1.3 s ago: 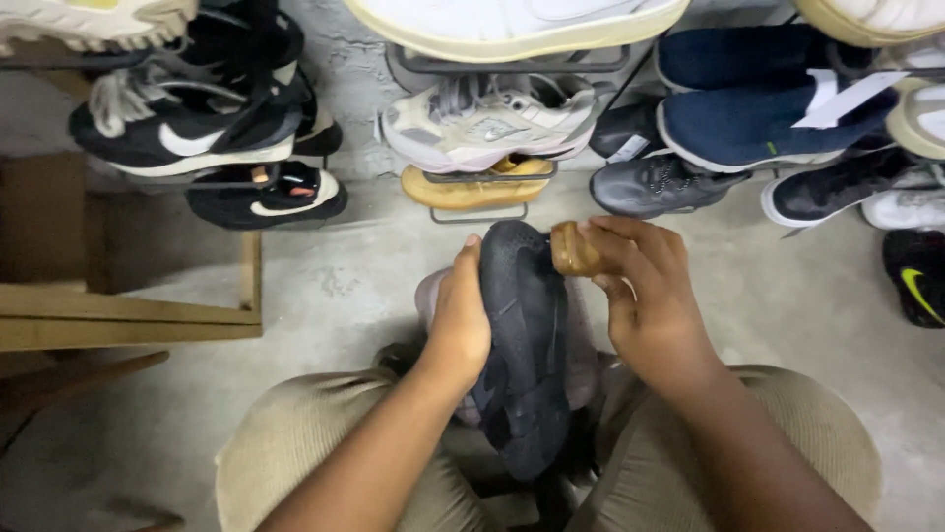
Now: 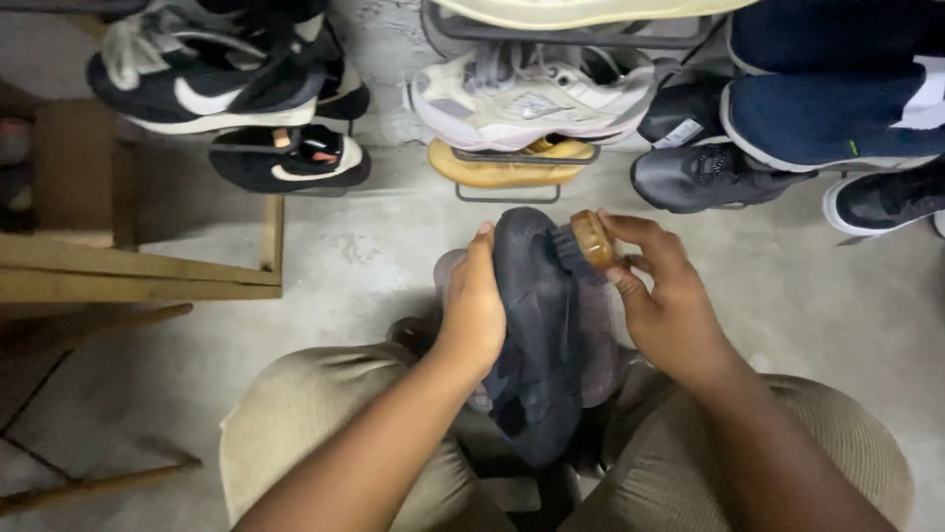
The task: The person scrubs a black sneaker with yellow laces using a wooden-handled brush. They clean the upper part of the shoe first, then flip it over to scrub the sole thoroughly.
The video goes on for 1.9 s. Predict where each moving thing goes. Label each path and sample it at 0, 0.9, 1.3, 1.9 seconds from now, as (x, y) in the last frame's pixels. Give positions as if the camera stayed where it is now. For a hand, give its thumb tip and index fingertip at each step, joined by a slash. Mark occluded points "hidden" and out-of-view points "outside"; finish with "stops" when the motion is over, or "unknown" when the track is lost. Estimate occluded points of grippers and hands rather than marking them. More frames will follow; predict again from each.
black sneaker: (534, 331) (527, 307) (530, 307) (531, 298)
wooden-handled brush: (589, 244) (581, 309) (588, 296) (607, 284)
left hand: (487, 216)/(514, 238) (463, 228)/(509, 247) (461, 223)/(512, 242) (454, 229)/(518, 220)
right hand: (610, 265)/(604, 216) (568, 337)/(570, 278) (571, 320)/(582, 268) (589, 305)/(612, 253)

